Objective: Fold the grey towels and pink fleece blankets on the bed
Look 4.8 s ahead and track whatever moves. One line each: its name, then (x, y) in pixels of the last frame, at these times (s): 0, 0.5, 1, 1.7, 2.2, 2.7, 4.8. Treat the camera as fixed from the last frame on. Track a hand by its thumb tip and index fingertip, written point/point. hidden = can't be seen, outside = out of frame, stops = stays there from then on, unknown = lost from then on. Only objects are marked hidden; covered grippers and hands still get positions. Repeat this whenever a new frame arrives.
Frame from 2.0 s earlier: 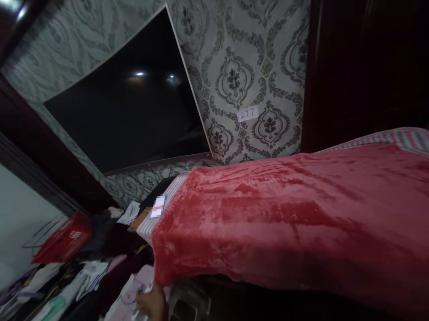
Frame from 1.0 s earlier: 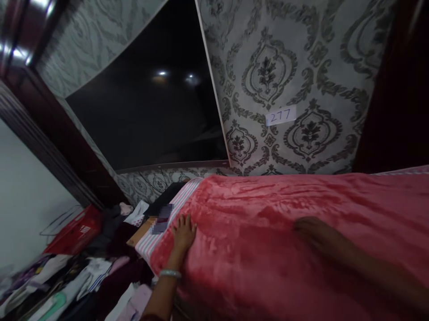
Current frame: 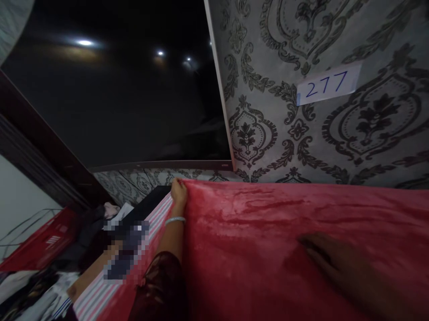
pink fleece blanket: (322, 250) (320, 246) (324, 243) (355, 256) (417, 285) outside (392, 273)
left hand: (183, 185)/(183, 181) (192, 182)/(192, 188) (195, 182)/(194, 183) unknown
right hand: (307, 246)/(297, 240) (309, 247)/(299, 240) (311, 248)/(301, 240) (304, 241)/(295, 241) (297, 233)/(292, 231) outside unknown

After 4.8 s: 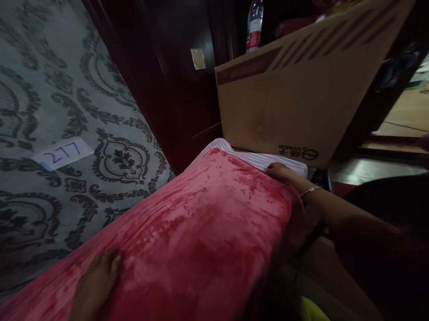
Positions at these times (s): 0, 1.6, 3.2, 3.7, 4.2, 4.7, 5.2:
pink fleece blanket: (174, 245) (180, 248) (162, 316) (161, 315) outside outside outside
left hand: (117, 259)/(117, 250) (145, 269)/(142, 255) unknown
right hand: (266, 173)/(266, 176) (296, 171)/(298, 173) unknown

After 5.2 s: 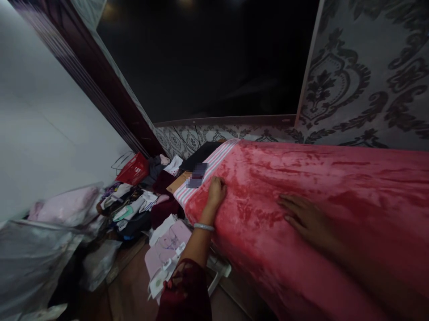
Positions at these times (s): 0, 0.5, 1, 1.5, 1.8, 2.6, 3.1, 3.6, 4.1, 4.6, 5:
pink fleece blanket: (339, 218) (338, 218) (340, 217) (342, 219) (342, 217) (336, 217) (344, 224) (357, 238) (375, 259) (378, 262) (373, 259)
left hand: (223, 187)/(223, 185) (221, 186)/(224, 187) (221, 184)/(223, 185) (218, 184)/(221, 186) (218, 183)/(221, 184) (219, 184)/(222, 186) (193, 212)/(191, 206) unknown
right hand: (285, 213)/(275, 202) (285, 213)/(274, 202) (285, 213)/(274, 202) (286, 213)/(274, 202) (285, 213)/(274, 202) (286, 214)/(275, 203) (286, 213)/(276, 202) (307, 240)/(293, 225) (382, 302)/(360, 273) (379, 300)/(357, 271) (377, 299)/(357, 272)

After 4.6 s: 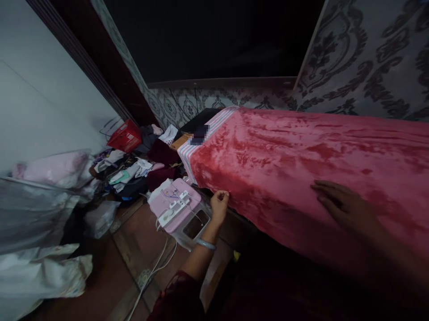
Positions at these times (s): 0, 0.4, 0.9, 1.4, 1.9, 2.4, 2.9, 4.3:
pink fleece blanket: (325, 178) (322, 178) (320, 177) (319, 175) (323, 177) (346, 188) (371, 190) (358, 184)
left hand: (229, 192)/(228, 195) (226, 193)/(224, 196) (222, 193)/(220, 196) (221, 184)/(219, 185) (210, 185)/(209, 188) (228, 163)/(232, 163) (228, 145)/(232, 146) (224, 138)/(227, 142)
right hand: (320, 195)/(311, 187) (319, 195)/(311, 188) (320, 195)/(310, 188) (319, 195)/(309, 188) (318, 194)/(308, 187) (314, 192)/(303, 185) (365, 175)/(352, 174) (359, 171)/(350, 175)

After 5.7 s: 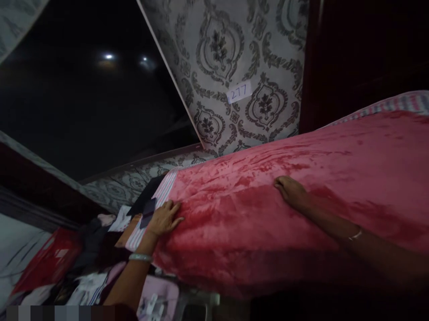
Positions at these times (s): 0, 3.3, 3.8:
right hand: (276, 185)/(276, 189) (302, 166)/(291, 164) (303, 191)/(295, 182)

